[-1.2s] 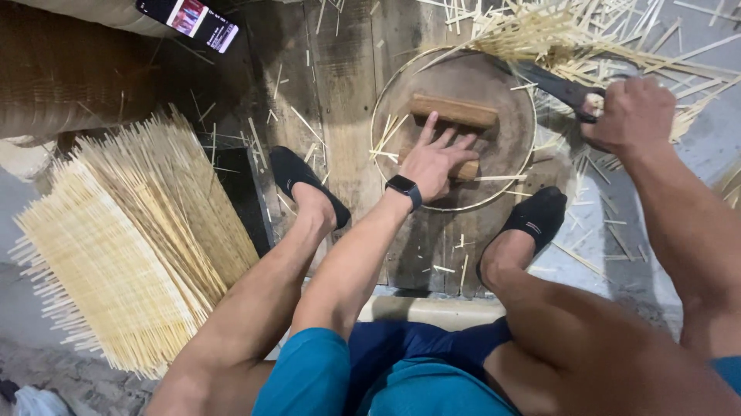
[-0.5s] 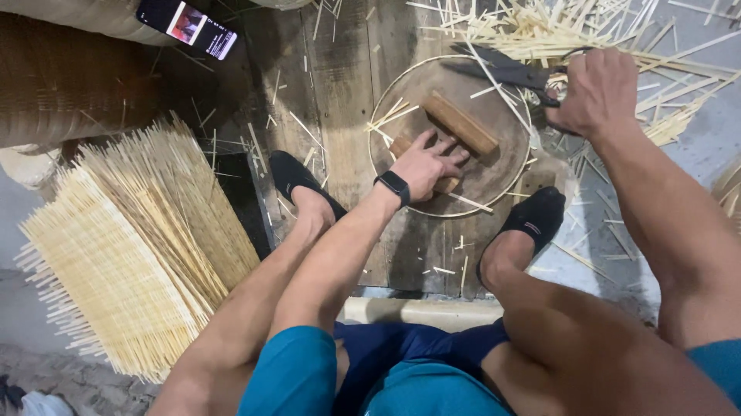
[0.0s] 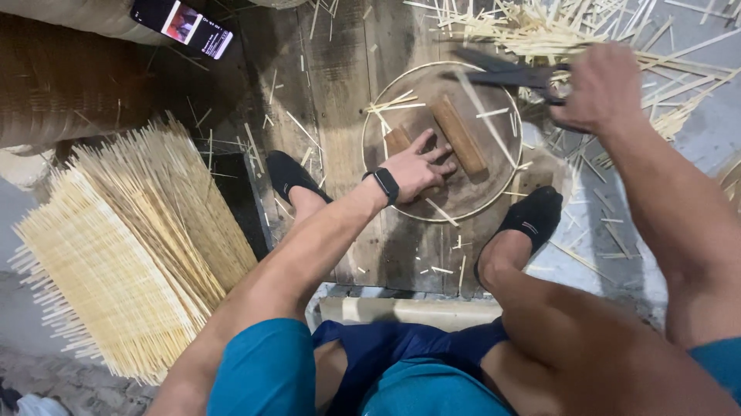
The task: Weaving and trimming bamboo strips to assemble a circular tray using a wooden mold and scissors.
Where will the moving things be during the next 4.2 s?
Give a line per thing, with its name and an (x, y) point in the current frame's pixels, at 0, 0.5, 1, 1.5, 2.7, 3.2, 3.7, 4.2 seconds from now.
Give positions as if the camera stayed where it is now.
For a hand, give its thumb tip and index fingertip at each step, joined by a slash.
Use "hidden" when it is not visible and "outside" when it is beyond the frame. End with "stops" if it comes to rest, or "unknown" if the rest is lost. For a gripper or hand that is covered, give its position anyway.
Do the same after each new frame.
black metal scissors: (530, 77) (565, 85) (651, 85) (692, 63) (618, 73) stops
small bunch of bamboo offcuts: (391, 104) (391, 104) (433, 95) hidden hidden hidden hidden hidden
left hand: (425, 189)/(438, 189) (418, 186)/(424, 189) (413, 115)/(405, 70) (459, 22)/(452, 8) (424, 71)/(416, 66) (388, 105)/(381, 103) (376, 151)/(374, 162) (373, 156)/(379, 159)
right hand: (553, 101)/(593, 88) (591, 116)/(602, 110) (625, 110)/(638, 120) (653, 78)/(668, 105) (516, 151)/(527, 145) (513, 152)/(516, 154) (523, 150)/(521, 152) (532, 136)/(526, 143)

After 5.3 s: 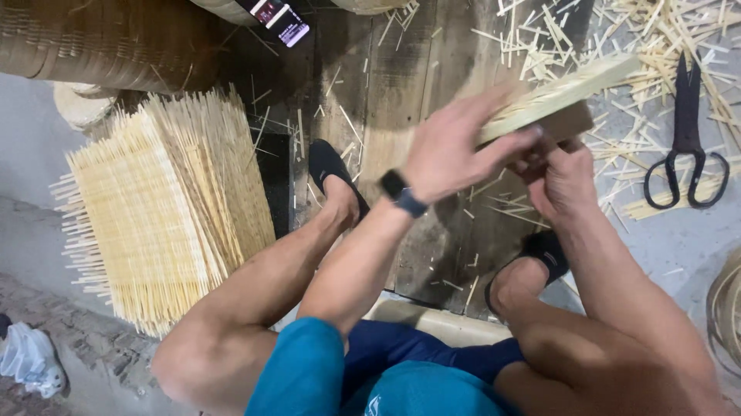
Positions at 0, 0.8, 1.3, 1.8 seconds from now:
round wooden mold with two handles: (558, 122) (564, 177) (561, 190) (555, 206)
round woven bamboo tray: (550, 98) (508, 64) (494, 107) (511, 121)
left hand: (516, 135)/(509, 81) (478, 50)/(474, 28) (419, 43)/(405, 81) (543, 155)/(534, 116)
right hand: (539, 127)/(537, 121) (596, 199)/(576, 168) (553, 203)/(549, 189) (549, 221)/(549, 214)

